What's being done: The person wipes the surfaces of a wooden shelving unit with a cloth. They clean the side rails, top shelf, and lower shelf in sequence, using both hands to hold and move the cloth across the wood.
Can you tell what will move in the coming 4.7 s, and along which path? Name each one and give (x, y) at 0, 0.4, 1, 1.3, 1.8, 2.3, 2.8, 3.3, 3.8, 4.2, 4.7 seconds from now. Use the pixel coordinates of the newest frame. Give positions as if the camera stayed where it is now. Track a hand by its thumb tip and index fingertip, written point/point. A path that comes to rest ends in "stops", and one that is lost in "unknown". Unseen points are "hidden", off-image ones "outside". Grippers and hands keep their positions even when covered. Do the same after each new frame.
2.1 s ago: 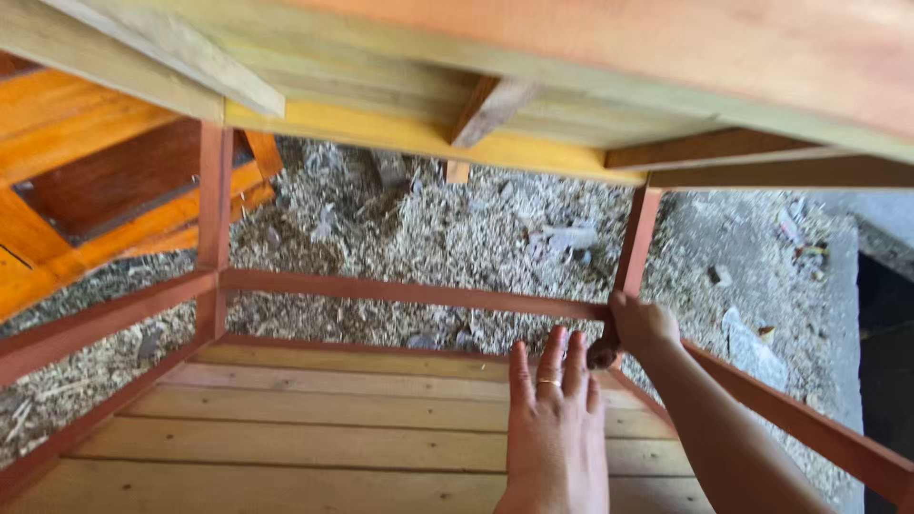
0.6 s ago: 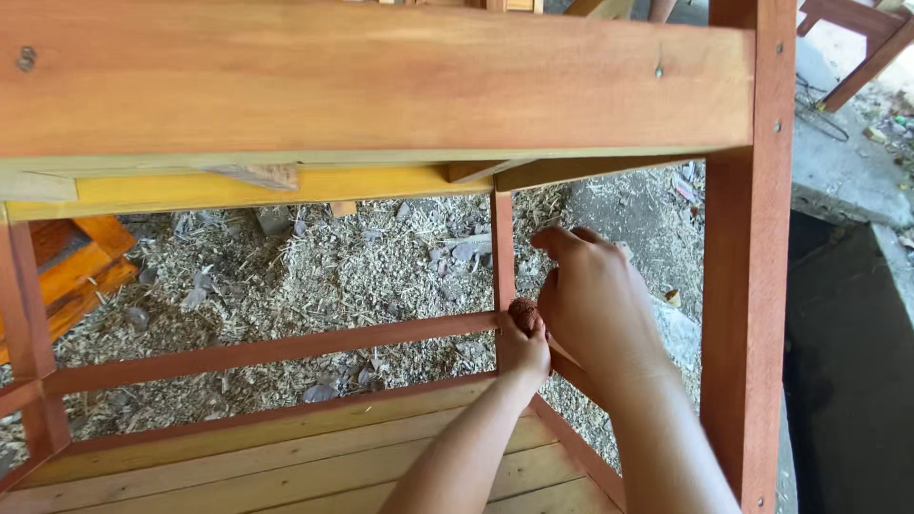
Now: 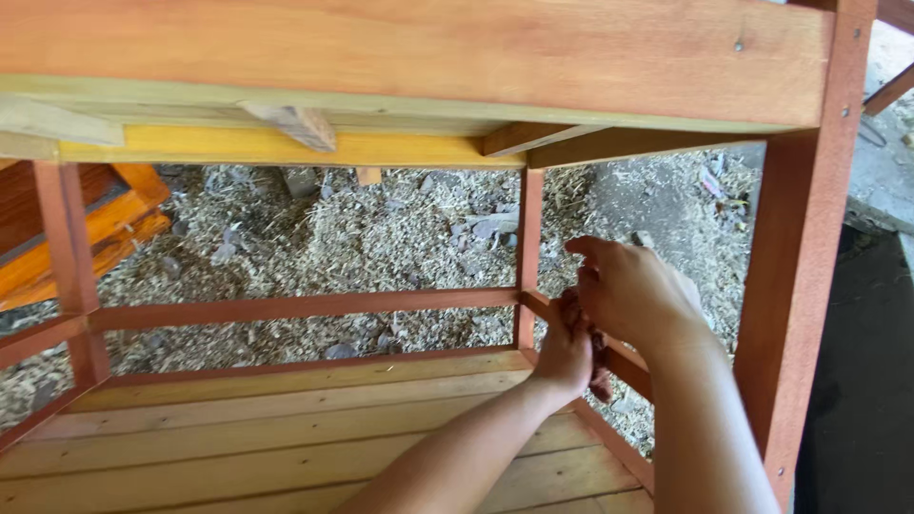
reddish-brown cloth: (583, 328) (585, 317) (615, 357) (557, 310) (558, 321) (571, 370) (524, 310) (519, 308) (588, 398) (527, 339) (540, 294)
left hand: (584, 312)/(584, 302) (593, 326)/(580, 324) (622, 344)/(611, 336) (560, 301)/(540, 297) (558, 320)/(541, 326) (555, 355)/(542, 352) (527, 315)/(517, 310) (518, 314)/(514, 307) (563, 349)/(566, 358) (519, 298)/(517, 310) (544, 294)/(535, 299)
right hand: (586, 275)/(572, 250) (597, 267)/(592, 246) (589, 259)/(585, 239) (584, 257)/(580, 237) (576, 258)/(578, 239) (568, 258)/(567, 242) (580, 251)/(574, 228) (582, 257)/(575, 235) (587, 255)/(579, 231) (598, 246)/(593, 227) (595, 243)/(588, 229)

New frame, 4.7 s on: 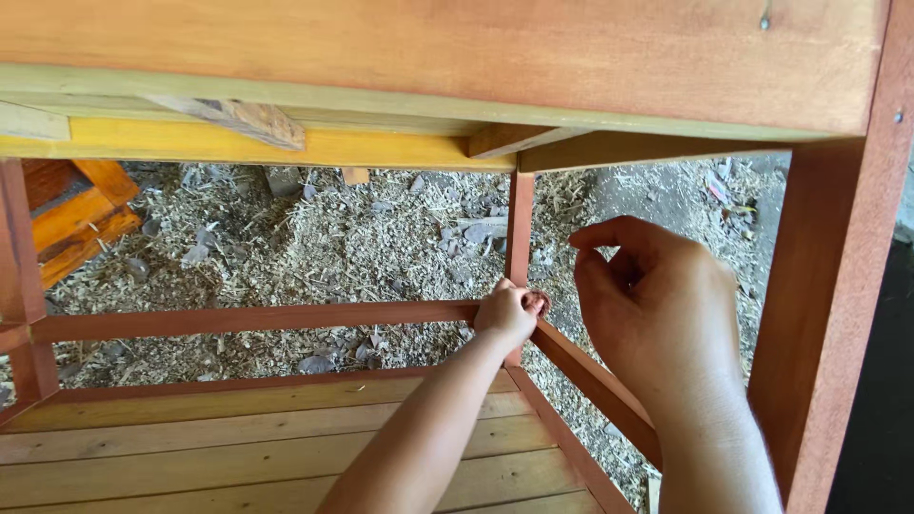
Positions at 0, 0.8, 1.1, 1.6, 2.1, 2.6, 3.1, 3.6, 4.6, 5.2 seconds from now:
reddish-brown cloth: (536, 303) (543, 310) (591, 367) (571, 365) (640, 430) (570, 351) (470, 346) (541, 352) (563, 362) (465, 349)
left hand: (539, 302)/(530, 307) (544, 316)/(536, 321) (583, 376)/(574, 372) (566, 359)/(563, 353) (631, 443)/(629, 416) (572, 361)/(574, 353) (512, 314)/(511, 308) (531, 351)/(532, 344) (546, 376)/(557, 370) (512, 322)/(512, 318)
right hand: (588, 257)/(580, 240) (609, 250)/(593, 235) (602, 251)/(586, 237) (611, 237)/(601, 219) (616, 235)/(602, 213) (635, 228)/(621, 208) (627, 239)/(612, 222) (616, 242)/(597, 230) (600, 244)/(587, 234) (612, 239)/(602, 235)

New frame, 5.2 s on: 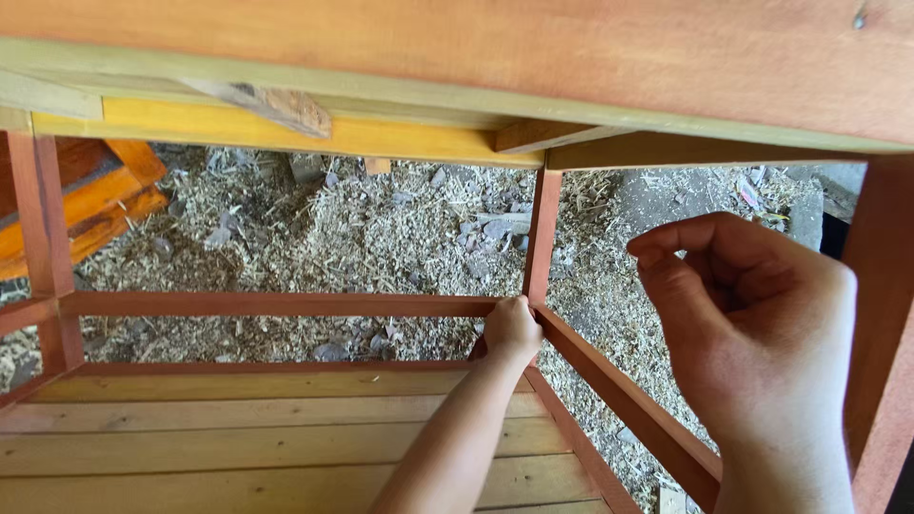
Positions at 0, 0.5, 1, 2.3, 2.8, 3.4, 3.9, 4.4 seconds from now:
reddish-brown cloth: (480, 347) (572, 360) (669, 464) (431, 349) (322, 430) (417, 473) (647, 421) hidden
left hand: (528, 322)/(529, 319) (561, 357)/(564, 351) (670, 454)/(676, 437) (354, 402)/(337, 363) (294, 409)/(270, 378) (286, 442)/(309, 410) outside/(427, 499) (336, 436)/(361, 351)
right hand: (653, 254)/(642, 248) (657, 234)/(643, 233) (759, 199)/(729, 208) (428, 384)/(447, 304) (346, 469)/(320, 385) (383, 470)/(432, 431) (758, 373)/(722, 214) unknown

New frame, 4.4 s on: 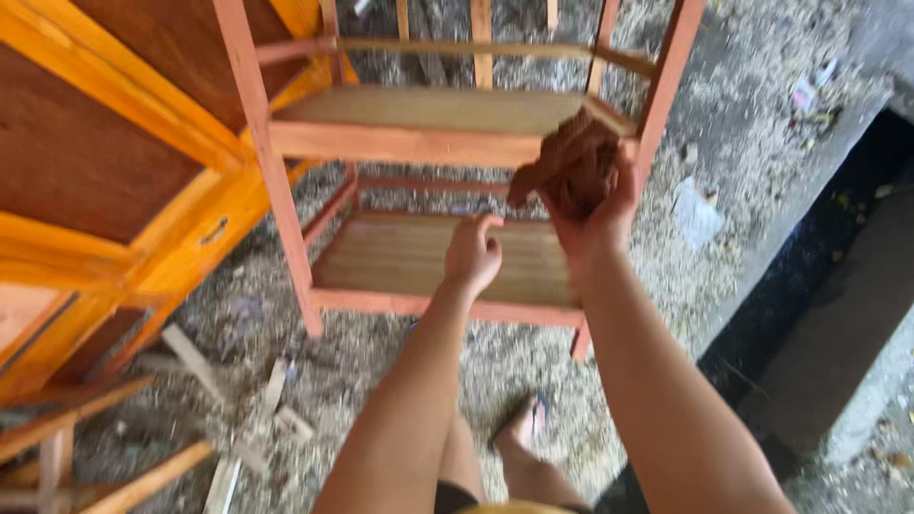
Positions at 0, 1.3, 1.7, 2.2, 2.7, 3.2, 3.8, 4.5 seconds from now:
reddish-brown cloth: (574, 167) (564, 140) (600, 121) (621, 150) (629, 152) (627, 152) (630, 131) (637, 123)
left hand: (494, 238)/(498, 222) (578, 128)/(561, 127) (618, 120)/(600, 122) (629, 146)/(620, 140) (641, 147)/(631, 134) (635, 147)/(635, 144) (631, 142)/(626, 130) (639, 130)/(646, 109)
right hand: (621, 163)/(587, 143) (604, 142)/(592, 139) (697, 108)/(683, 114) (699, 107)/(676, 111) (717, 109)/(697, 108) stops

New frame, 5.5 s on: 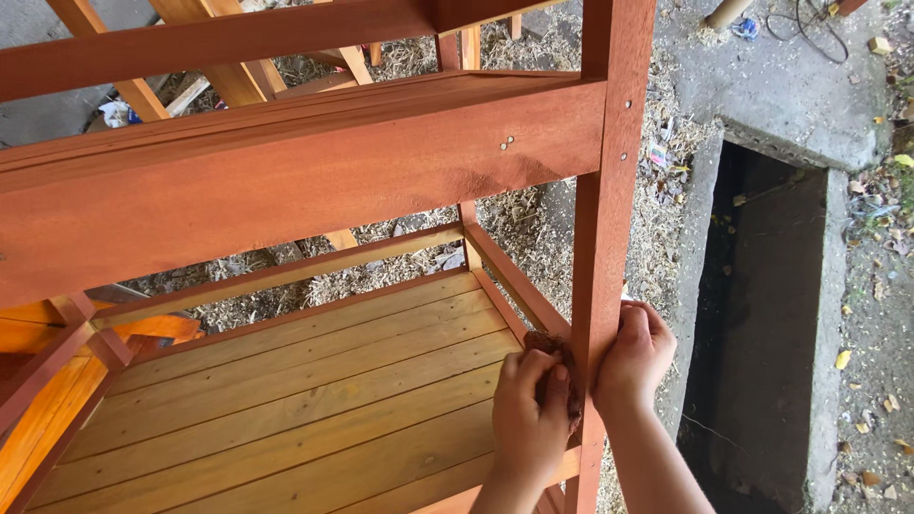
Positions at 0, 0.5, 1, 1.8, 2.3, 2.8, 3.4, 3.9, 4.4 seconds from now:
reddish-brown cloth: (554, 368) (550, 395) (546, 392) (532, 341) (553, 364) (557, 371) (554, 357) (531, 326) (518, 355)
left hand: (562, 370)/(558, 366) (556, 366)/(557, 362) (550, 375)/(537, 352) (540, 334)/(543, 326) (563, 361)/(561, 361) (556, 373)/(561, 371) (551, 352)/(554, 348) (534, 323)/(531, 320) (486, 341)/(499, 323)
right hand: (629, 311)/(607, 311) (627, 310)/(605, 309) (620, 314)/(599, 308) (634, 312)/(612, 315) (637, 314)/(618, 314) (639, 312)/(620, 310) (640, 307)/(621, 306) (641, 296)/(624, 295) (537, 347)/(520, 335)

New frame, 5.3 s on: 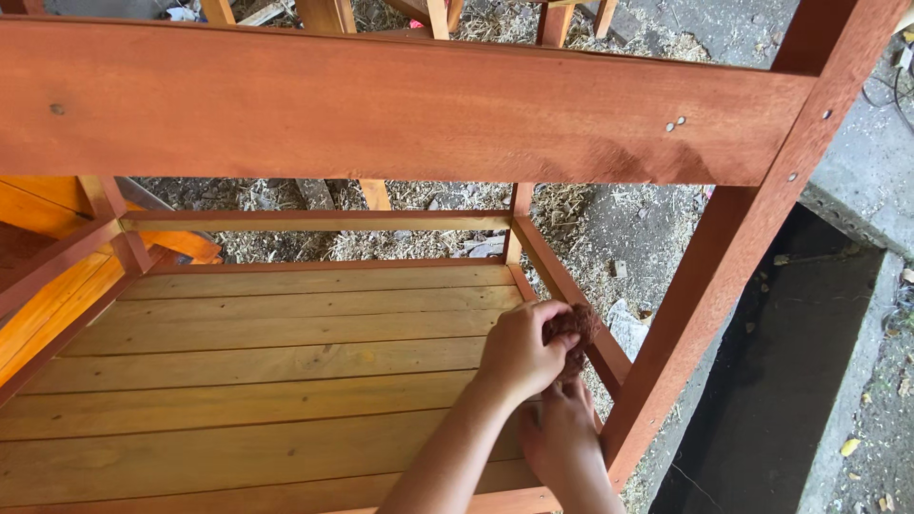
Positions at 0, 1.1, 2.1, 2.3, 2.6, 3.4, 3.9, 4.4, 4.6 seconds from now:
reddish-brown cloth: (571, 336) (566, 324) (572, 356) (582, 367) (580, 371) (554, 330) (549, 321) (564, 336) (552, 309)
left hand: (574, 335)/(566, 306) (565, 316)/(566, 293) (573, 354)/(578, 346) (570, 368)/(579, 355) (570, 375)/(579, 362) (553, 323)/(555, 317) (548, 324)/(551, 315) (561, 327)/(563, 320) (548, 308)/(554, 298)
right hand: (529, 409)/(540, 366) (504, 411)/(525, 381) (507, 411)/(535, 368) (503, 415)/(529, 370) (502, 413)/(533, 358) (498, 423)/(520, 383) (499, 423)/(519, 391) (497, 425)/(520, 388) (503, 424)/(521, 382)

